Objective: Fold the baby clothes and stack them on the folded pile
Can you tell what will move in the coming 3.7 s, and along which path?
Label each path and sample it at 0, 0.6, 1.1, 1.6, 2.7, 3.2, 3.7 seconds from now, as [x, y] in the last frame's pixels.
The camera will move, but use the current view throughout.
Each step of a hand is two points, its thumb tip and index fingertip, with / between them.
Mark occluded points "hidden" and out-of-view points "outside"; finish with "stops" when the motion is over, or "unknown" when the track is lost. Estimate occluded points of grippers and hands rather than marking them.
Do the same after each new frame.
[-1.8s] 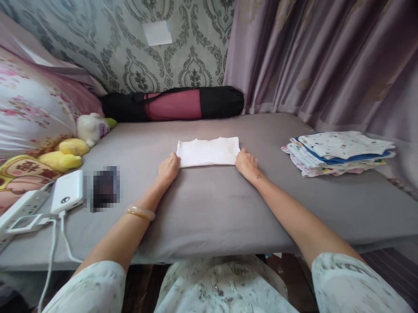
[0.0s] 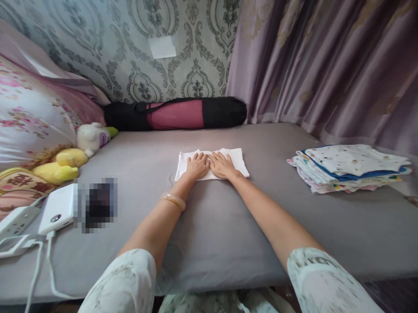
left hand: [209, 161]/[208, 156] [201, 159]/[196, 154] [194, 159]/[188, 155] [190, 161]/[185, 155] [195, 168]/[191, 160] [183, 169]/[186, 161] [176, 167]/[179, 158]
right hand: [212, 162]/[209, 155] [221, 157]/[222, 151] [227, 156]/[231, 150] [230, 158]/[234, 151] [204, 162]/[206, 154] [198, 160]/[201, 153] [190, 162]/[195, 155]

